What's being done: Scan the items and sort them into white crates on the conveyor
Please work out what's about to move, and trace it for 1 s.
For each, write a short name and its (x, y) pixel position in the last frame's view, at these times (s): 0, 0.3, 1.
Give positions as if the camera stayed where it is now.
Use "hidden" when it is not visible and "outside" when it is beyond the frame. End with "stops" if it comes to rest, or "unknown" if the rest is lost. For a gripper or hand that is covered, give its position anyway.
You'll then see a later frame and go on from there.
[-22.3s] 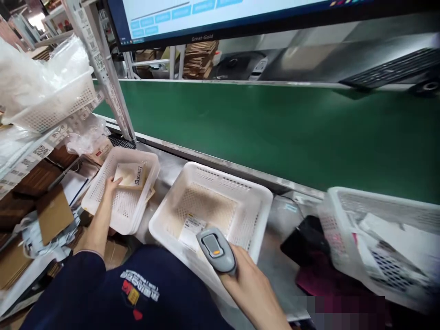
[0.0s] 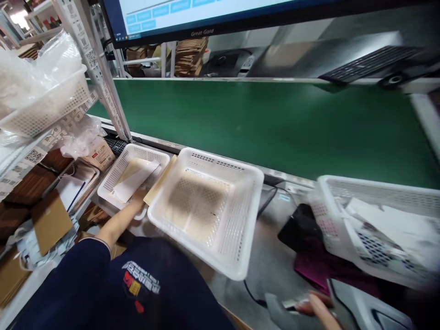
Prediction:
gray handheld barcode scanner: hidden (307, 267) (241, 237)
small white packet: hidden (159, 161) (193, 172)

